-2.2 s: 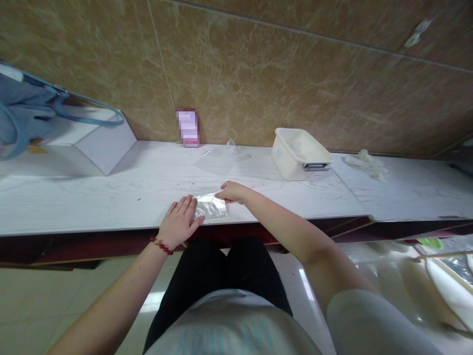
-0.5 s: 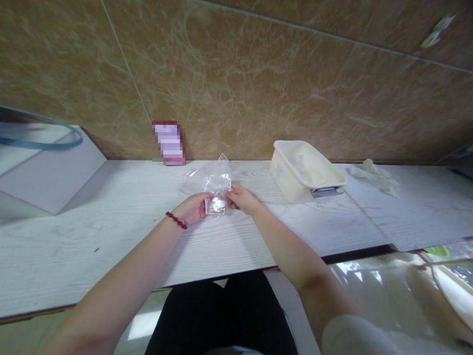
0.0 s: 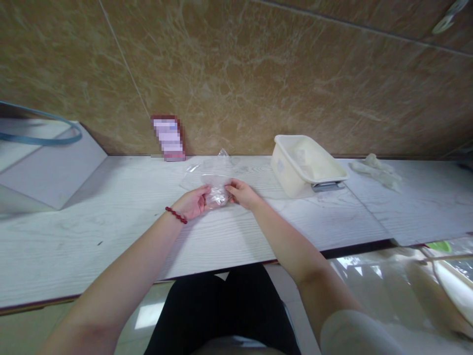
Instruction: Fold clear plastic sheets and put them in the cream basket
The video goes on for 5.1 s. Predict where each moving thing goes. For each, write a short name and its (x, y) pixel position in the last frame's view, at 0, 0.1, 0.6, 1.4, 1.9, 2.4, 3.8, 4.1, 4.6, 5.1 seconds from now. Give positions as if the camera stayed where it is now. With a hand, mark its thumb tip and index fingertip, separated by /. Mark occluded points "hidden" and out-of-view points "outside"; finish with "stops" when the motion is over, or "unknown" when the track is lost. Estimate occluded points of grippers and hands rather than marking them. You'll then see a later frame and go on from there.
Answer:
left hand: (212, 190)/(216, 185) (211, 189)/(216, 184) (208, 186)/(213, 177) (222, 196)/(220, 180) (223, 199)/(219, 176) (222, 194)/(220, 177) (210, 182)/(216, 188) (207, 182)/(209, 194) (204, 181)/(206, 192) (199, 179)/(208, 182)
right hand: (223, 187)/(223, 186) (224, 188)/(222, 188) (228, 192)/(222, 191) (227, 178)/(227, 188) (231, 175)/(229, 183) (228, 177)/(231, 188) (228, 177)/(230, 189) (227, 178)/(228, 190) (228, 175)/(223, 185) (219, 184)/(222, 184)

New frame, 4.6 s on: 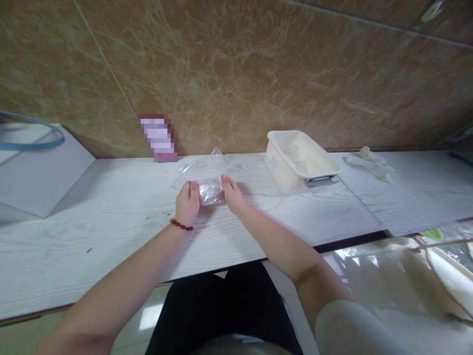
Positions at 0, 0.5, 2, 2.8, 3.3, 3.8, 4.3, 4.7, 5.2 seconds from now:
clear plastic sheet: (211, 191) (206, 191) (211, 197) (212, 197) (212, 194) (218, 186) (282, 136) (309, 159) (298, 166)
left hand: (196, 182)/(199, 192) (191, 179)/(200, 182) (207, 188)/(207, 188) (205, 191)/(209, 190) (201, 187)/(207, 189) (193, 179)/(204, 180) stops
right hand: (220, 174)/(216, 184) (212, 183)/(215, 184) (209, 188)/(213, 184) (208, 191)/(210, 191) (210, 189)/(213, 189) (219, 180)/(222, 181) (283, 131)/(283, 133) (303, 159)/(307, 156) (290, 166)/(300, 164)

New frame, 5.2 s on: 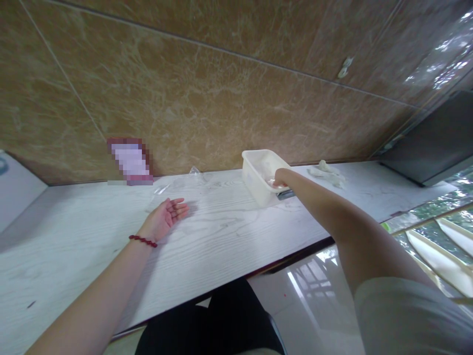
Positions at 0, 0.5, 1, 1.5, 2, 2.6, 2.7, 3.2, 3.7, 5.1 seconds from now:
clear plastic sheet: (183, 188) (183, 188) (183, 188) (183, 188) (183, 188) (182, 191) (181, 190) (180, 188) (179, 190) (177, 223)
left hand: (171, 202)/(183, 201) (172, 201)/(183, 201) (177, 202)/(183, 204) (160, 199)/(162, 200) (169, 218)/(171, 210) (175, 219)/(177, 210) (174, 215)/(176, 209) (165, 205)/(167, 204) (162, 204)/(161, 201) (155, 250)/(158, 247)
right hand: (264, 181)/(272, 179) (272, 182)/(277, 182) (264, 163)/(264, 163) (201, 196)/(198, 196) (188, 222)/(184, 214) (188, 210)/(185, 211) (189, 207)/(186, 208) (190, 204)/(187, 203) (195, 196)/(193, 195) (199, 234)/(195, 234)

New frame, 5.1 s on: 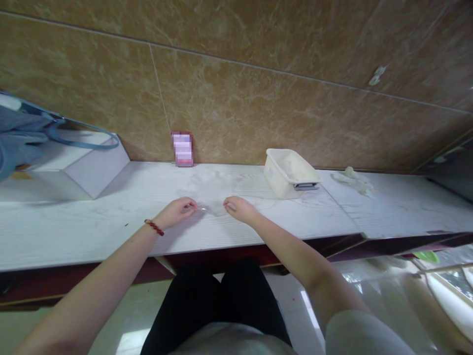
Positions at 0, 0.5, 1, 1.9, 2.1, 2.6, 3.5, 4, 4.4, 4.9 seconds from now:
left hand: (197, 209)/(197, 209) (197, 227)/(198, 227) (197, 228)/(198, 229) (180, 207)/(179, 205) (179, 200)/(173, 199) (183, 194)/(180, 195) (200, 193)/(197, 195) (198, 190)/(196, 192) (199, 186)/(200, 188) (200, 209)/(203, 206)
right hand: (226, 206)/(223, 206) (230, 224)/(228, 223) (233, 198)/(231, 192) (234, 197)/(234, 188) unknown

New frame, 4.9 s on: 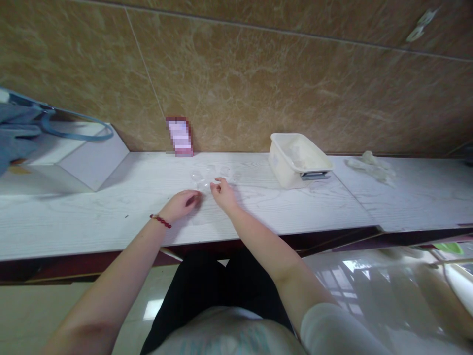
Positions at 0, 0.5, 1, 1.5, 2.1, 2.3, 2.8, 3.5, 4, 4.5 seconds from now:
left hand: (199, 201)/(203, 197) (200, 205)/(204, 199) (192, 202)/(197, 193) (197, 202)/(203, 194) (198, 202)/(200, 195) (199, 205)/(199, 194) (198, 203)/(196, 187) (199, 200)/(200, 184) unknown
right hand: (211, 185)/(213, 180) (207, 196)/(202, 194) (202, 202)/(200, 198) (203, 201)/(202, 198) (204, 200)/(202, 197) (206, 199)/(203, 197) (209, 200)/(204, 196) (211, 195)/(206, 191) (251, 178)/(248, 175) (249, 179)/(246, 178)

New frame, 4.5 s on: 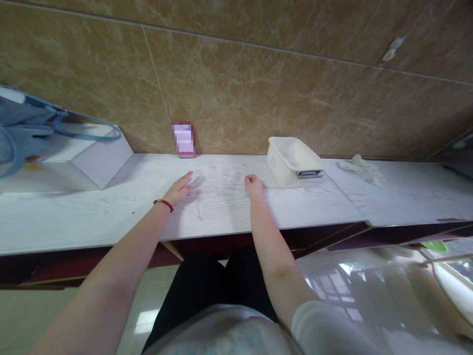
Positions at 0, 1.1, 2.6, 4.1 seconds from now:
clear plastic sheet: (220, 191) (213, 191) stops
left hand: (191, 186)/(193, 173) (190, 187)/(196, 180) (201, 199)/(200, 186) (195, 186)/(193, 178)
right hand: (248, 179)/(246, 178) (224, 189)/(222, 187) (204, 214)/(202, 207) (194, 218)/(201, 202)

